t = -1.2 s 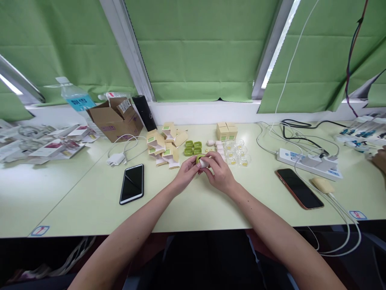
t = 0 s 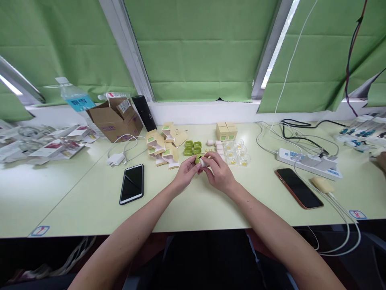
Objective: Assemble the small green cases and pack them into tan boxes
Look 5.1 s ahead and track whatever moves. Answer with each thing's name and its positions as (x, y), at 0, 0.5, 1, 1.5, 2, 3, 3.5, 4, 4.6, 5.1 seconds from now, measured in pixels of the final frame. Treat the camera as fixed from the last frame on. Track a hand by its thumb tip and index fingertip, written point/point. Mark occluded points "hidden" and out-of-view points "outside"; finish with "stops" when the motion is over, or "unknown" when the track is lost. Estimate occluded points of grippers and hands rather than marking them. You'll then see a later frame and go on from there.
green case base: (198, 160) (199, 160) (198, 160) (198, 160) (198, 161) (199, 159) (198, 157) (193, 153) stops
white rounded insert: (203, 162) (202, 162) (202, 162) (201, 163) (201, 162) (202, 161) (202, 159) (198, 153) stops
clear plastic cover: (232, 160) (232, 160) (232, 160) (232, 160) (232, 160) (232, 160) (232, 159) (231, 158) (220, 151) (210, 159)
left hand: (203, 164)/(206, 158) (203, 163)/(205, 155) (203, 163)/(205, 155) (203, 163)/(205, 156) (205, 164)/(205, 157) (202, 164)/(206, 157) (199, 162)/(197, 152) (197, 160)/(193, 148) stops
right hand: (205, 166)/(200, 159) (205, 167)/(200, 160) (204, 167)/(199, 159) (205, 167)/(199, 160) (204, 167)/(199, 155) (205, 165)/(199, 156) (208, 163)/(203, 153) (234, 161)/(232, 161) (216, 153)/(222, 151) (210, 156)/(209, 151)

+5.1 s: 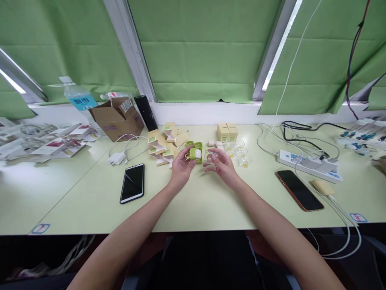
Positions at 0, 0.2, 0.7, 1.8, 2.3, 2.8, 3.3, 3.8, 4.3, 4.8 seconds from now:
green case base: (193, 153) (195, 155) (200, 159) (211, 155) (207, 157) (205, 158) (205, 160) (208, 164) (205, 168) (206, 168)
white rounded insert: (198, 154) (200, 156) (205, 160) hidden hidden hidden hidden hidden hidden hidden
clear plastic cover: (210, 160) (208, 160) (208, 161) (211, 161) (207, 163) (205, 163) (205, 165) (208, 169) (205, 173) (205, 173)
left hand: (198, 160)/(194, 146) (200, 161)/(196, 148) (202, 165)/(202, 152) (203, 165)/(199, 151) (205, 166)/(201, 153) (205, 165)/(201, 155) (205, 165)/(202, 155) (166, 149)/(163, 142) (156, 145)/(143, 142) (154, 144)/(156, 151)
right hand: (211, 156)/(210, 152) (209, 157)/(206, 154) (209, 158)/(205, 156) (214, 157)/(209, 153) (207, 162)/(208, 151) (204, 162)/(208, 155) (203, 165)/(209, 157) (208, 170)/(212, 165) (208, 176)/(206, 165) (203, 172)/(205, 160)

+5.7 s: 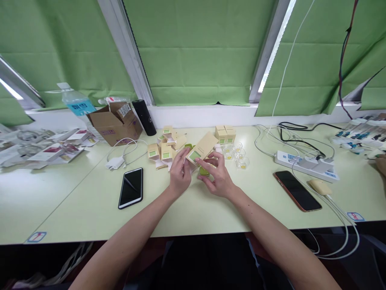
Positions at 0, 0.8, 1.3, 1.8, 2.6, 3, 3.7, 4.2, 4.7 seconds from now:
left hand: (186, 161)/(191, 150) (195, 166)/(201, 155) (198, 165)/(200, 157) (198, 165)/(200, 158) (203, 173)/(201, 152) (197, 166)/(196, 155) (196, 165)/(195, 157) (198, 168)/(197, 158) (198, 166)/(197, 161)
right hand: (200, 175)/(196, 159) (210, 168)/(204, 157) (206, 167)/(202, 157) (205, 166)/(201, 157) (208, 162)/(204, 155) (205, 168)/(199, 158) (202, 172)/(197, 160) (203, 169)/(199, 159) (205, 166)/(199, 161)

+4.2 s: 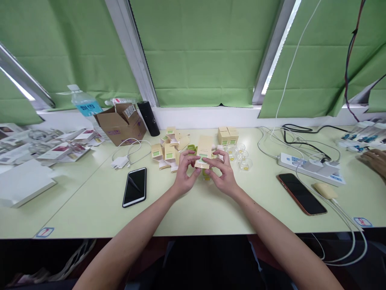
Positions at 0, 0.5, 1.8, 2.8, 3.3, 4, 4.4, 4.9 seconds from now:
green case base: (206, 173) (206, 173) (207, 170) (225, 153) (225, 155) (214, 166) (211, 167) (207, 169)
clear plastic cover: hidden hidden hidden (221, 159) (219, 156) (206, 167) hidden hidden
tan box with green label: (204, 153) (204, 153) (192, 156) (201, 168) (208, 179) stops
left hand: (201, 168)/(200, 159) (201, 167)/(200, 161) (200, 165)/(186, 152) (197, 172)/(197, 155) (200, 172)/(202, 158) (205, 175)/(210, 170) (198, 174)/(206, 162) (198, 175)/(206, 159)
right hand: (206, 170)/(202, 160) (208, 167)/(202, 161) (205, 177)/(194, 173) (220, 157)/(222, 148) (221, 160)/(226, 148) (210, 175)/(213, 158) (207, 173)/(211, 161) (206, 175)/(205, 170)

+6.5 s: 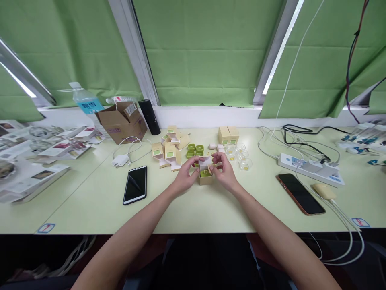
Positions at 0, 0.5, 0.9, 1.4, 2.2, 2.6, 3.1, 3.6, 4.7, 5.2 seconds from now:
tan box with green label: (206, 176) (206, 176) (206, 176) (206, 177) (206, 176) (206, 176) (206, 176) (206, 175) (204, 176) (212, 148)
left hand: (200, 168)/(204, 162) (202, 169)/(199, 160) (201, 170)/(202, 164) (200, 172)/(201, 171) (200, 174)/(202, 174) (198, 173)/(202, 176) (197, 174)/(202, 180) (194, 167)/(200, 165) (190, 170)/(197, 163) (187, 166)/(194, 162)
right hand: (210, 167)/(212, 158) (208, 169)/(210, 159) (208, 169)/(209, 162) (211, 172)/(210, 172) (211, 175)/(211, 177) (212, 174)/(211, 179) (212, 171)/(215, 182) (215, 171)/(215, 181) (204, 180)/(204, 171) (213, 152)/(211, 144)

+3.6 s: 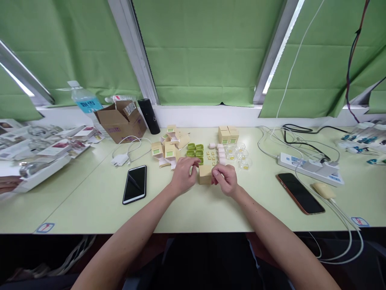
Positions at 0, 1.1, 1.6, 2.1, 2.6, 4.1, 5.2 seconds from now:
tan box with green label: (206, 175) (204, 176) (212, 147) (213, 128) (214, 132) stops
left hand: (194, 167)/(200, 164) (190, 170)/(197, 162) (187, 165)/(194, 161) (188, 166)/(195, 162) (189, 166)/(196, 162) (195, 165)/(195, 165) (201, 164)/(199, 152)
right hand: (215, 171)/(215, 180) (204, 180)/(204, 170) (213, 151)/(211, 143) (216, 130)/(212, 126) (218, 134)/(214, 131) (216, 165)/(215, 169) (215, 157)/(216, 160)

